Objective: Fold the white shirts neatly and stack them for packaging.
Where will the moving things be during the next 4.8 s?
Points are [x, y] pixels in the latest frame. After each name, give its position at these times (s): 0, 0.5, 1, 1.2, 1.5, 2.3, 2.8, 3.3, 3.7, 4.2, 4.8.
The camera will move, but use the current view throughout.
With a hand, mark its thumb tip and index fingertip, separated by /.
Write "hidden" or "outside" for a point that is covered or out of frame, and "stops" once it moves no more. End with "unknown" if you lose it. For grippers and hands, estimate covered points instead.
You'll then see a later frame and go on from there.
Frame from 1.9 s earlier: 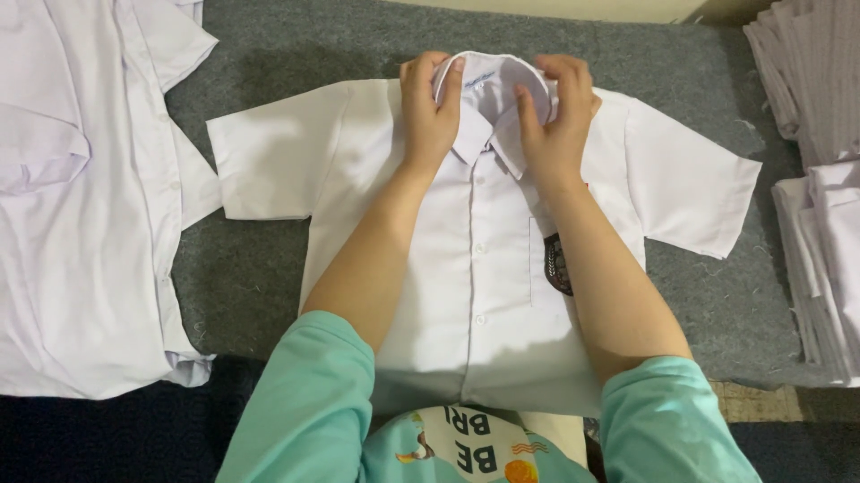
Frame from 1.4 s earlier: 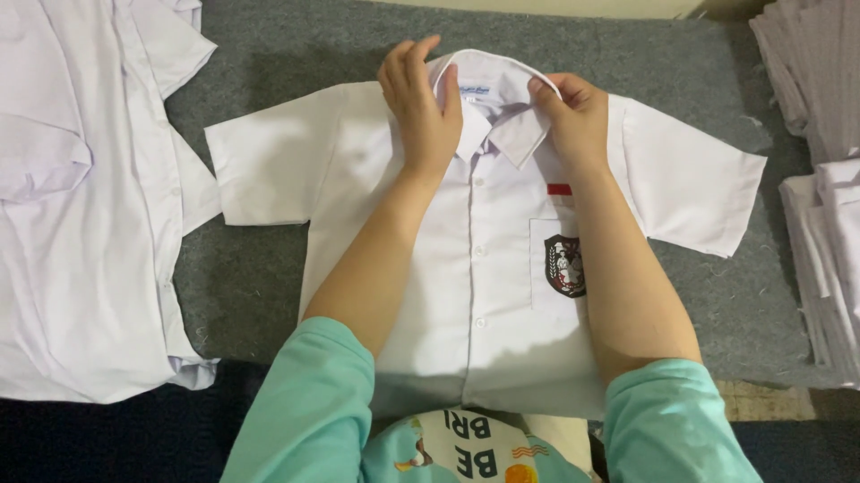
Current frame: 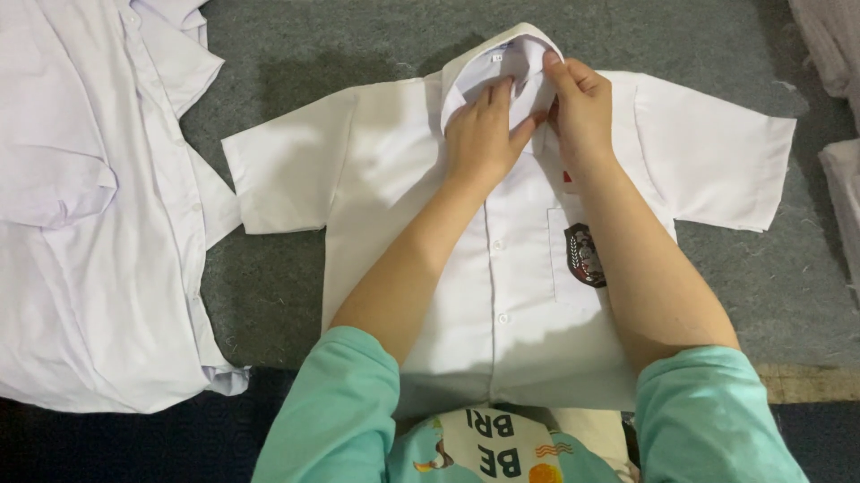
left hand: [536, 117]/[510, 84] [514, 70]/[525, 83] [521, 82]/[504, 24] [523, 107]/[493, 31] [528, 114]/[505, 33] [503, 82]/[502, 50] [516, 102]/[533, 83] [513, 81]/[524, 77] [506, 78]/[523, 70] [518, 75]/[520, 70] [537, 94]/[529, 50]
right hand: [549, 55]/[570, 96] [518, 77]/[529, 106] [519, 86]/[511, 81] [535, 71]/[526, 46] [533, 68]/[524, 61] [514, 84]/[525, 93] [536, 68]/[540, 40] [552, 95]/[543, 78] [538, 78]/[530, 74] [534, 74]/[528, 101] [541, 64]/[551, 99]

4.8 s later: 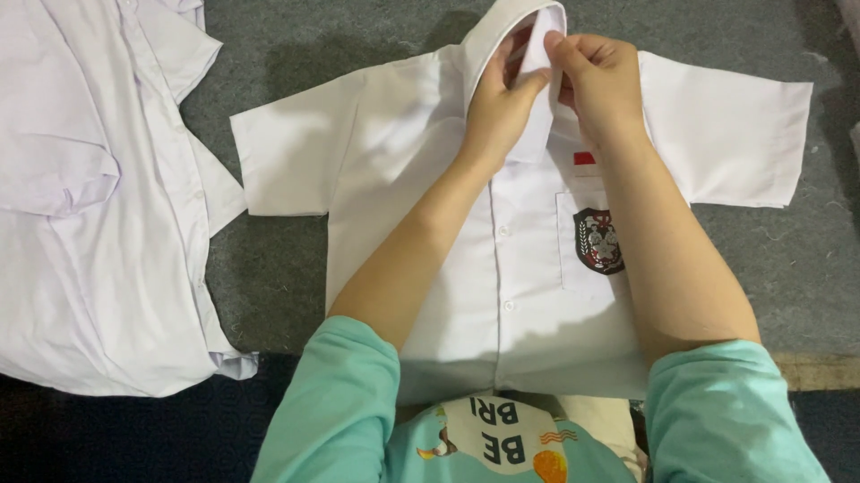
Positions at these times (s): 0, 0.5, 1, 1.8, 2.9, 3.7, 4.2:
left hand: [545, 70]/[536, 24] [554, 59]/[558, 30] [508, 30]/[513, 20] [477, 36]/[450, 24] [446, 32]/[449, 53] [450, 26]/[412, 56] [462, 39]/[418, 66]
right hand: [548, 37]/[559, 75] [567, 12]/[562, 35] [545, 46]/[569, 48] [560, 32]/[568, 51] [531, 99]/[501, 117] [541, 48]/[567, 32] [573, 22]/[576, 44]

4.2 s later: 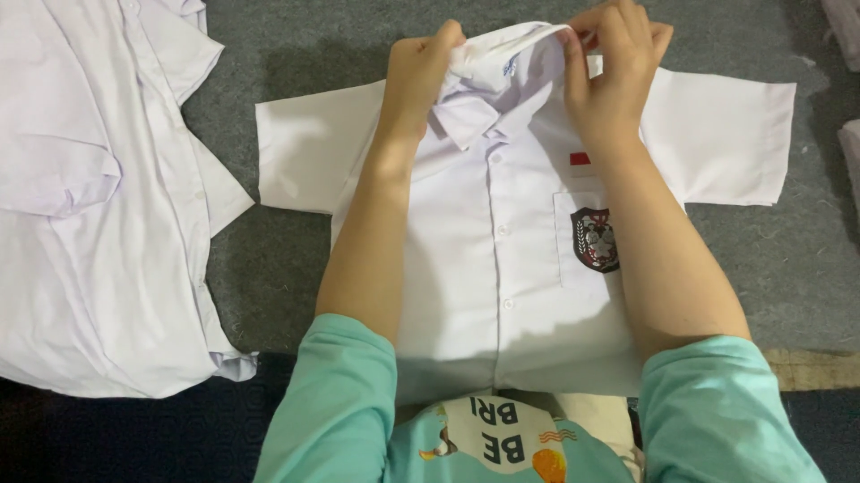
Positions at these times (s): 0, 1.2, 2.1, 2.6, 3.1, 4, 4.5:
left hand: [460, 39]/[417, 66] [493, 39]/[495, 32] [472, 29]/[461, 36] [475, 40]/[477, 67] [463, 21]/[480, 25] [478, 22]/[463, 27] [470, 65]/[488, 42]
right hand: [567, 22]/[570, 44] [572, 35]/[581, 46] [584, 38]/[577, 13] [479, 101]/[511, 106] [489, 82]/[525, 105] [486, 109]/[491, 121] [543, 58]/[566, 32]

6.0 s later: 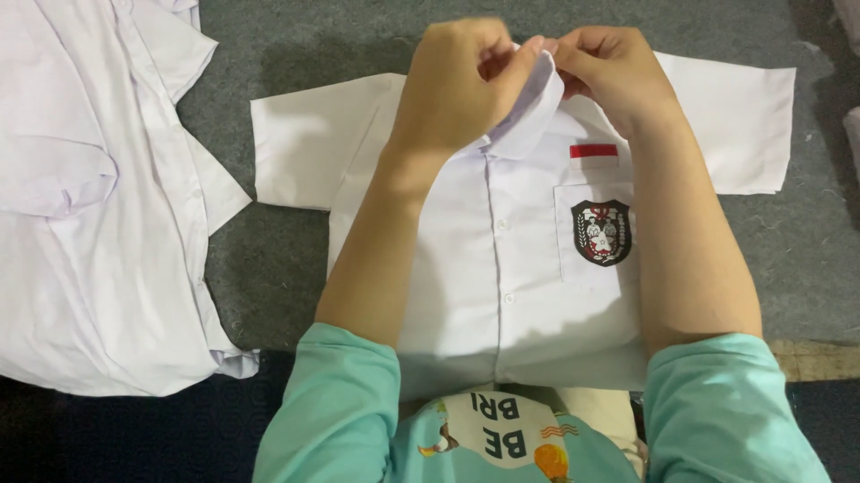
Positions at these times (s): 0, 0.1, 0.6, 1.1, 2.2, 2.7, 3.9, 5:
left hand: [537, 42]/[487, 84] [528, 45]/[461, 97] [537, 8]/[519, 75] [506, 41]/[488, 74] [551, 32]/[523, 59] [535, 71]/outside [507, 51]/[503, 35] [475, 38]/[475, 49]
right hand: [542, 44]/[551, 72] [542, 51]/[546, 67] [551, 33]/[551, 56] [544, 28]/[545, 59] [553, 21]/[585, 72] [579, 15]/[573, 34] [536, 40]/[550, 41] [566, 32]/[576, 51]

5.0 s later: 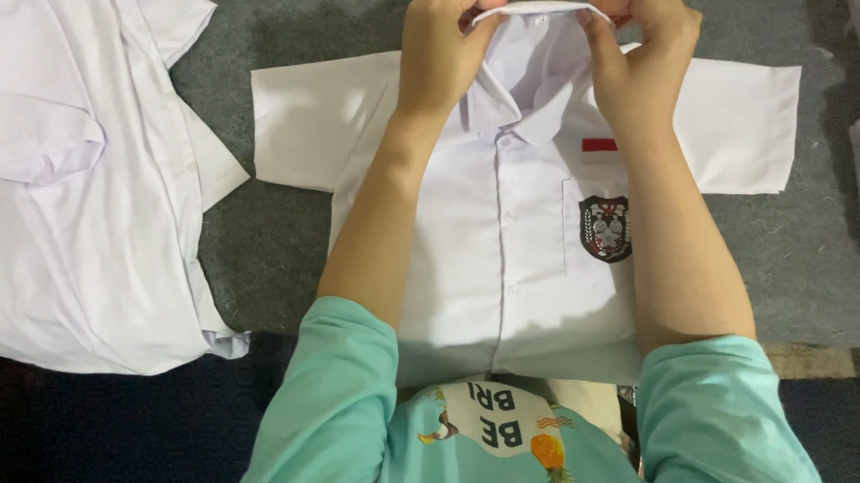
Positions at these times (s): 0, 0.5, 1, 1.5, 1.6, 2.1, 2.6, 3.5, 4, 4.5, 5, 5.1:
white short-sleeved shirt with pocket badge: [508, 204] [498, 205] [487, 192] [487, 197] [487, 196] [487, 196] [479, 196] stops
left hand: [496, 11]/[495, 23] [420, 57]/[461, 62] [399, 57]/[394, 45] [466, 69]/[450, 25] [468, 73]/[455, 26] [474, 26]/outside [452, 26]/[454, 21] [441, 22]/[449, 12] [447, 12]/[448, 22] [429, 32]/[444, 32] [444, 35]/[455, 38] [446, 33]/[453, 35]
right hand: [592, 11]/[600, 32] [595, 70]/[570, 63] [627, 34]/[635, 67] [498, 81]/[539, 33] [499, 79]/[532, 32] [507, 37]/[543, 25] [531, 37]/[533, 36] [524, 41]/[527, 39] [523, 23]/[539, 48] [533, 48]/[516, 55] [525, 51]/[516, 48] [520, 47]/[512, 46]

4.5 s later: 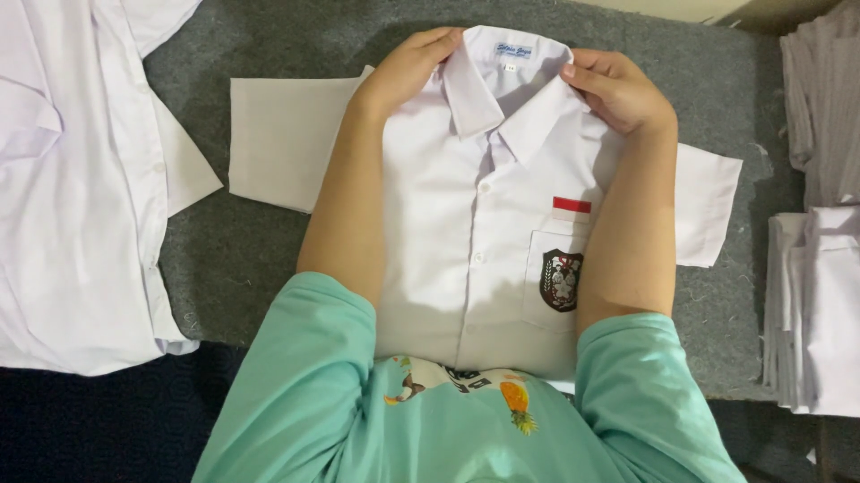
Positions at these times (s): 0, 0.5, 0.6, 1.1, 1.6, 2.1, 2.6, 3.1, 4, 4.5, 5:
white short-sleeved shirt with pocket badge: [481, 215] [481, 214] [481, 213] [485, 208] [483, 206] [487, 204] [504, 191] [503, 192] [501, 204] [491, 209] [491, 209]
left hand: [458, 33]/[469, 33] [473, 40]/[483, 43] [474, 36]/[481, 40] [467, 17]/[473, 24] [422, 50]/[418, 66] [452, 34]/[463, 8] [505, 73]/[499, 16] [510, 80]/[499, 19] [234, 47]/[227, 40] [429, 65]/[426, 32] [512, 115]/[514, 77]
right hand: [561, 70]/[541, 74] [551, 71]/[541, 65] [548, 66]/[538, 63] [552, 29]/[558, 49] [590, 91]/[609, 107] [634, 64]/[635, 67] [517, 78]/[567, 42] [517, 64]/[562, 33] [796, 153]/[810, 146] [652, 100]/[699, 69] [532, 76]/[553, 40]

